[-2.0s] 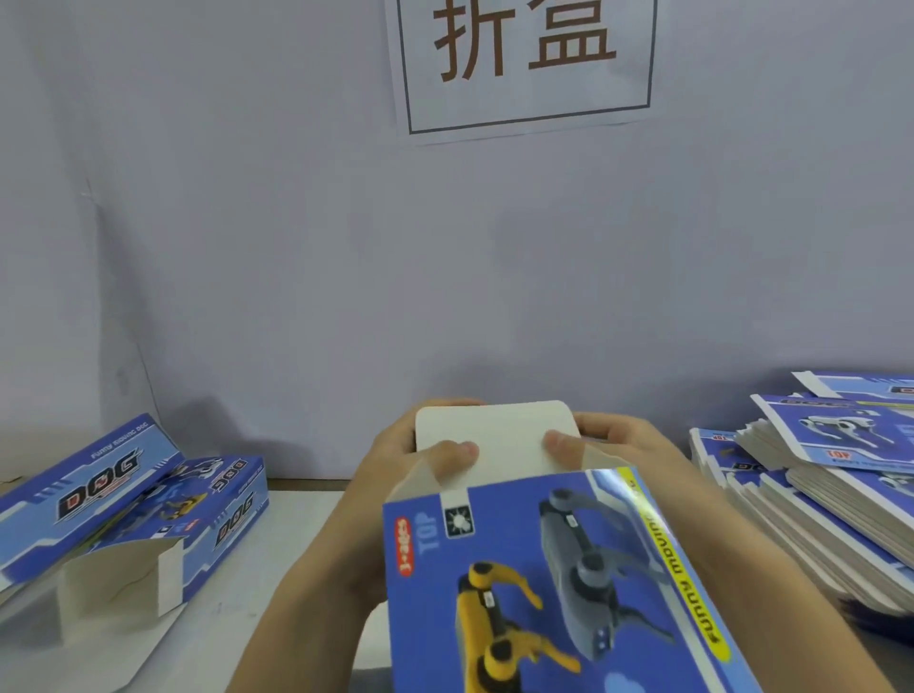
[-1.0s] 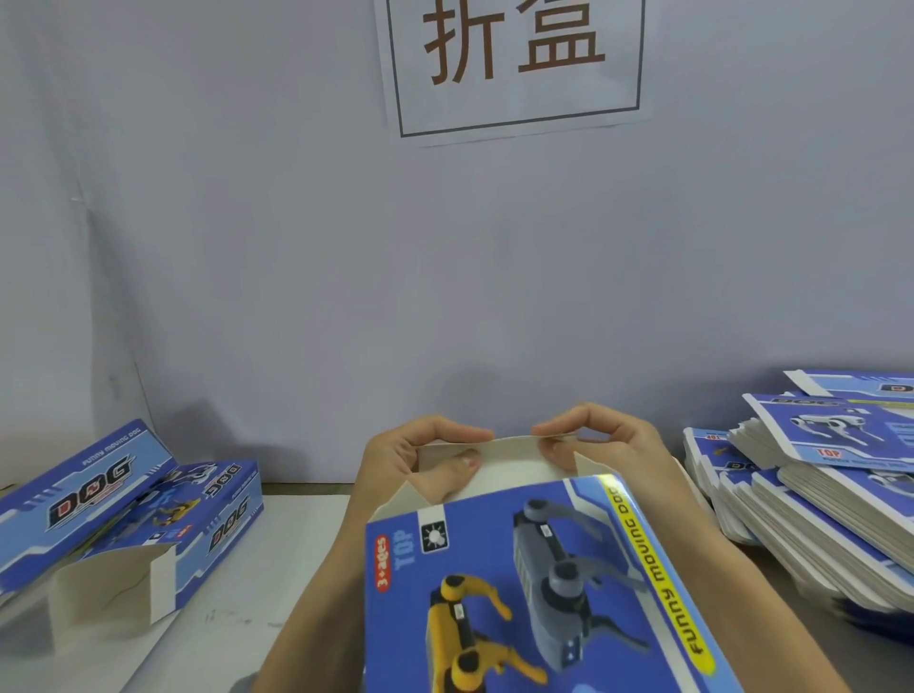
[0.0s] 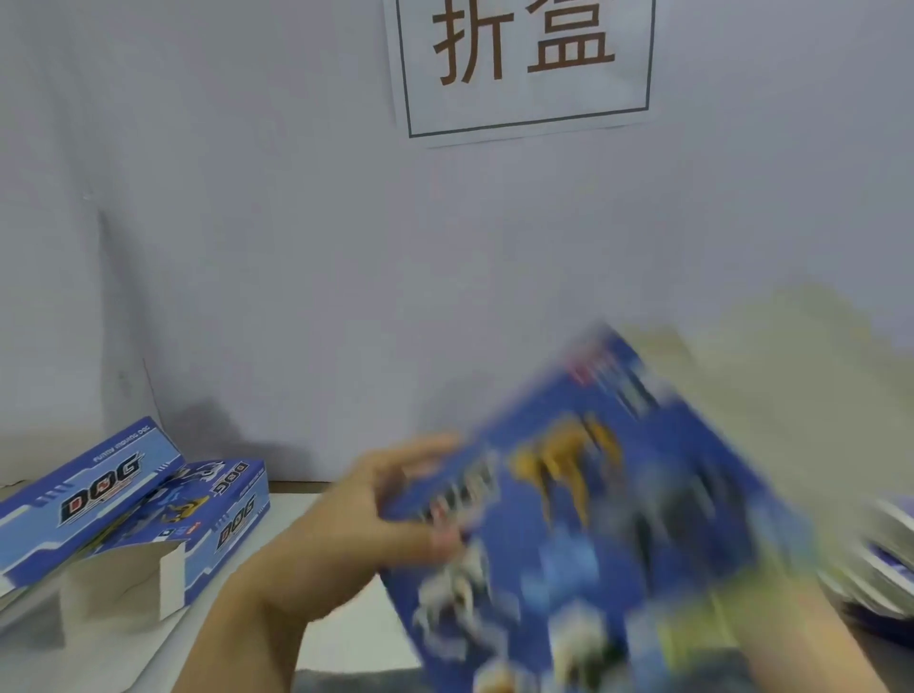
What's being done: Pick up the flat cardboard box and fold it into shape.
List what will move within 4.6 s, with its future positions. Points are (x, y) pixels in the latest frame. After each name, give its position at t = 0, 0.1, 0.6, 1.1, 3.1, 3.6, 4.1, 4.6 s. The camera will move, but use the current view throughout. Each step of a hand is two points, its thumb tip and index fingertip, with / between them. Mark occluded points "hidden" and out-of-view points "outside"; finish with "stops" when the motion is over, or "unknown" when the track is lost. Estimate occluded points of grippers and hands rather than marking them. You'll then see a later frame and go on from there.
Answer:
blue robot dog cardboard box: (586, 536) (305, 270) hidden hidden hidden hidden hidden hidden
blue robot dog cardboard box: hidden (551, 520) (551, 520) (549, 523) (538, 422) (465, 421) (462, 422) (460, 433)
left hand: (472, 565)/(493, 438) (281, 400)/(315, 326) (517, 602)/(497, 523) (500, 529)/(489, 495) (532, 448)/(541, 404) (452, 394)/(449, 382) (441, 414)/(450, 398) (454, 410)/(466, 411)
right hand: (737, 453)/(713, 424) (718, 448)/(693, 424) (528, 611)/(520, 514) (546, 566)/(529, 531) (530, 403)/(528, 377) (541, 434)/(510, 445) (510, 453)/(510, 371) (510, 466)/(487, 416)

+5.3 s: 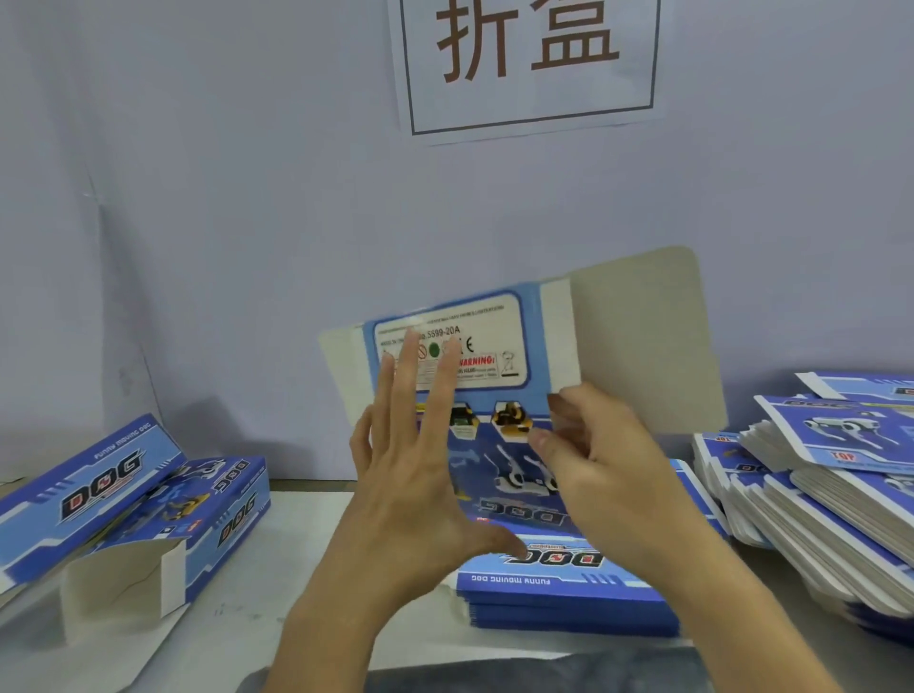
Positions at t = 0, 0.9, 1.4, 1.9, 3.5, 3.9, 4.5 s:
blue robot dog cardboard box: (478, 407) (439, 394) (466, 438) (490, 429) (454, 472) (465, 459) (511, 503)
left hand: (546, 540)/(454, 341) (532, 472)/(416, 315) (484, 408)/(459, 352) (503, 399)/(466, 352) unknown
right hand: (527, 429)/(520, 434) (599, 350)/(562, 299) (535, 509)/(530, 314) (510, 435)/(551, 353) (440, 456)/(479, 311) (487, 407)/(524, 299) (549, 362)/(558, 305)

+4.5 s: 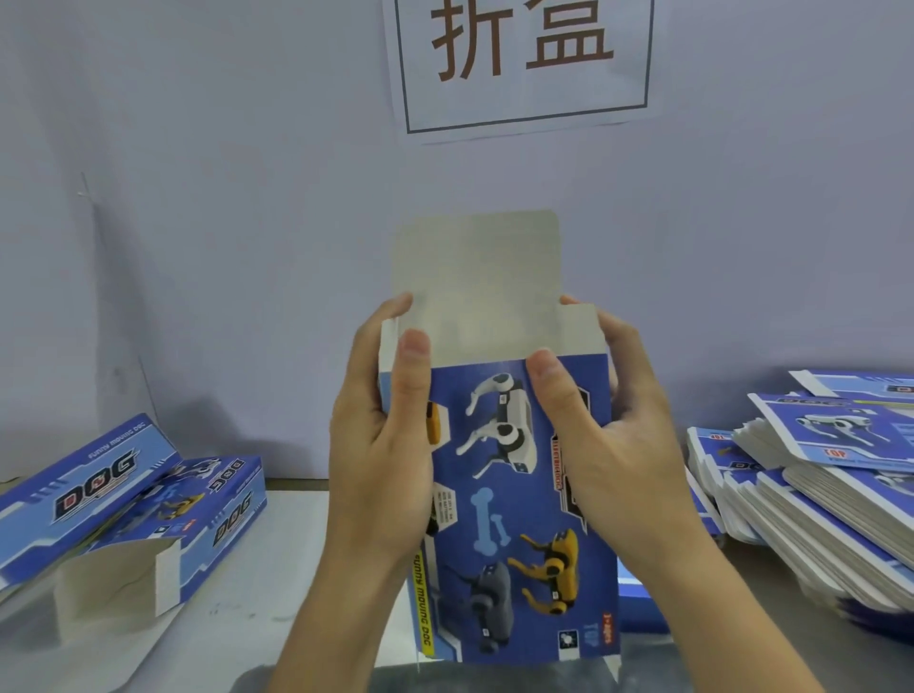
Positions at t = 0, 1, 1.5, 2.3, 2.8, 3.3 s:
blue robot dog cardboard box: (503, 500) (509, 531) (510, 534) (511, 527) (513, 526) (573, 450)
left hand: (415, 319)/(439, 292) (408, 389)/(431, 361) (400, 385)/(410, 323) (394, 381)/(427, 386) (379, 367)/(429, 364) (403, 345)/(430, 322)
right hand: (540, 360)/(550, 303) (562, 386)/(542, 346) (563, 395)/(530, 342) (609, 382)/(551, 382) (620, 353)/(544, 344) (669, 307)/(668, 259)

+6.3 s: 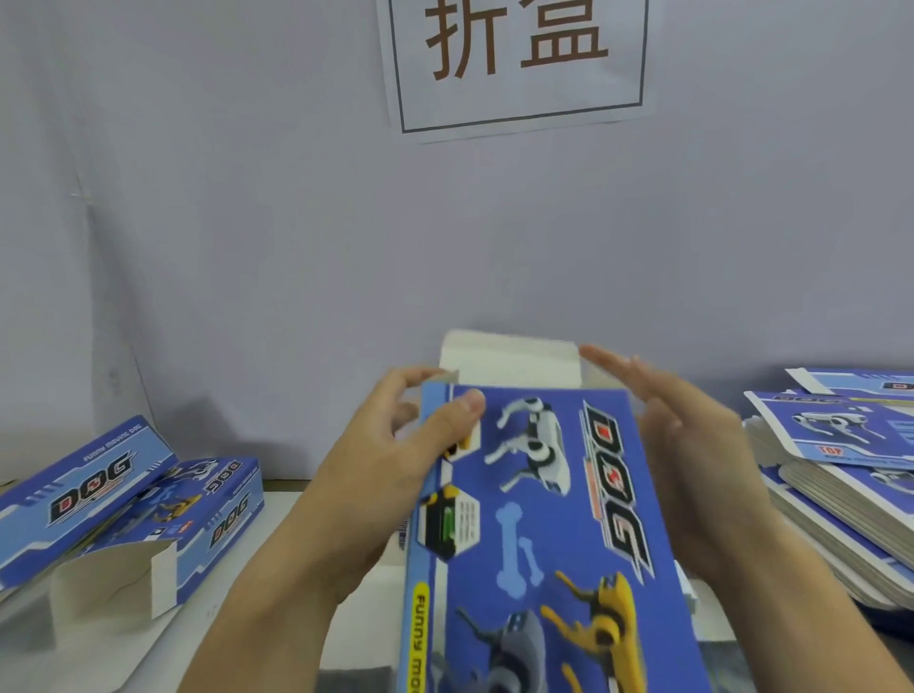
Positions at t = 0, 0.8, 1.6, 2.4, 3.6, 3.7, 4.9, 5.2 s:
blue robot dog cardboard box: (543, 557) (511, 475) (523, 516) (518, 504) (516, 503) (517, 501) (387, 383) (416, 345)
left hand: (473, 400)/(465, 382) (475, 354)/(443, 333) (442, 370)/(461, 351) (435, 368)/(440, 365) (519, 413)/(488, 390) (494, 412)/(488, 399) (284, 361)/(267, 379) (338, 372)/(342, 389)
right hand: (612, 368)/(569, 353) (568, 339)/(547, 287) (583, 375)/(561, 354) (581, 348)/(551, 352) (569, 392)/(546, 381) (569, 397)/(547, 393) (559, 364)/(532, 387) (527, 367)/(514, 386)

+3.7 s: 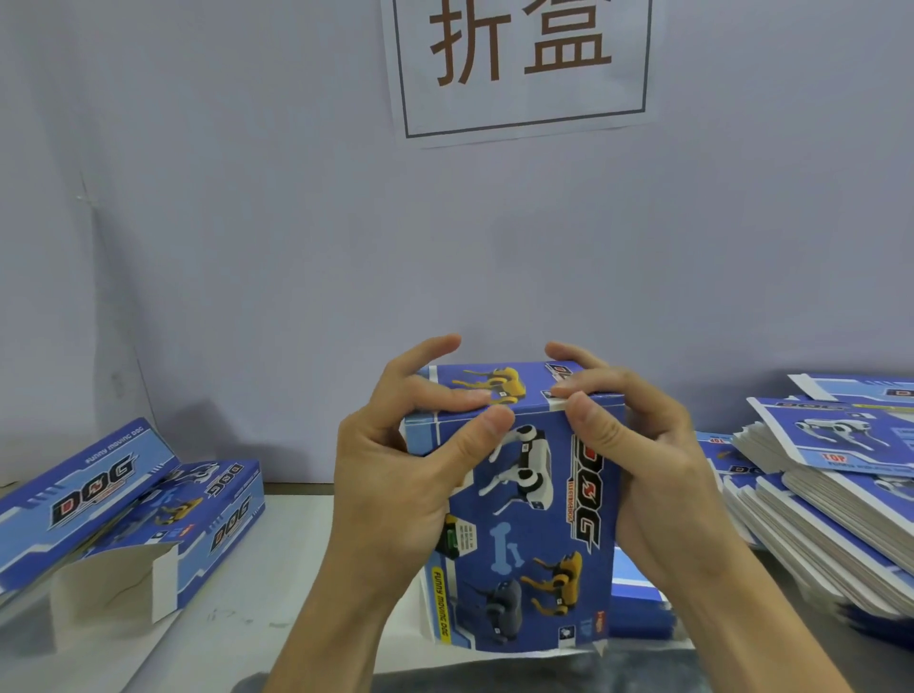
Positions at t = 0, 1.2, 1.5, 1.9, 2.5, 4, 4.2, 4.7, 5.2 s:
blue robot dog cardboard box: (521, 507) (390, 388) (420, 350) (504, 455) (501, 585) (500, 590) (499, 590) (598, 547) (528, 626)
left hand: (498, 418)/(493, 404) (288, 365)/(271, 383) (342, 377)/(345, 393) (421, 371)/(386, 356) (482, 441)/(451, 389) (394, 406)/(429, 437) (396, 416)/(435, 434) (411, 376)/(436, 375) (475, 458)/(473, 444)
right hand: (574, 404)/(551, 399) (563, 370)/(536, 393) (531, 373)/(517, 391) (539, 428)/(607, 325) (540, 448)/(526, 395) (589, 422)/(542, 443) (580, 412)/(527, 418) (608, 393)/(568, 423) (537, 443)/(524, 425)

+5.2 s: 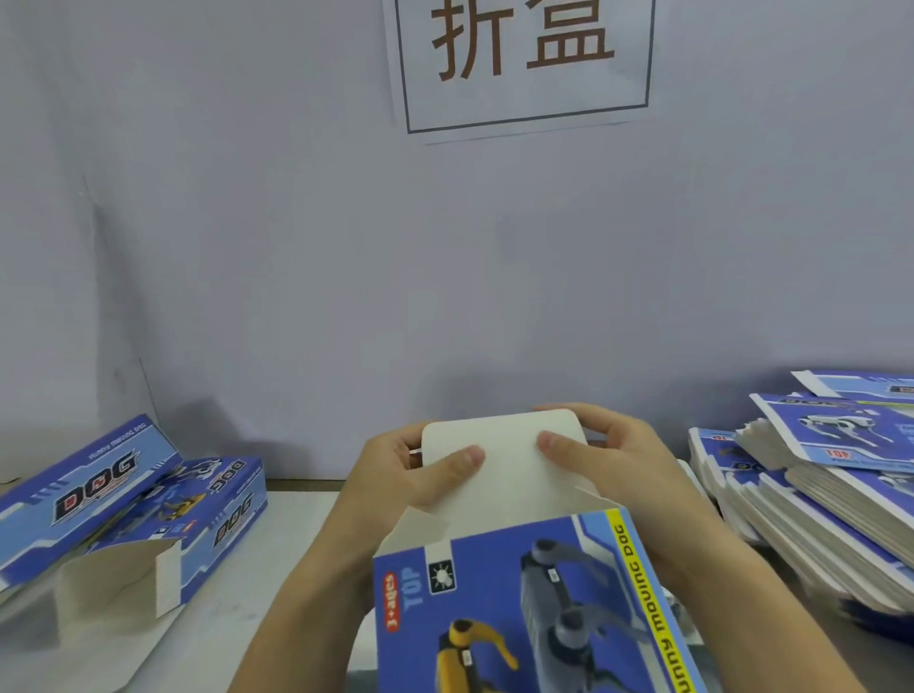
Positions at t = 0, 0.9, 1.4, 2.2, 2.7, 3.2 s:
blue robot dog cardboard box: (531, 622) (576, 535) (548, 453) hidden hidden hidden
blue robot dog cardboard box: hidden hidden hidden (546, 517) (536, 384) (498, 406)
left hand: (478, 454)/(476, 440) (502, 521)/(511, 452) (422, 516)/(431, 378) (479, 546)/(486, 508) (409, 426)/(353, 397) (448, 407)/(443, 385)
right hand: (540, 439)/(527, 421) (730, 382)/(732, 376) (762, 486)/(734, 451) (544, 586)/(521, 522) (601, 389)/(575, 407) (596, 354)/(654, 270)

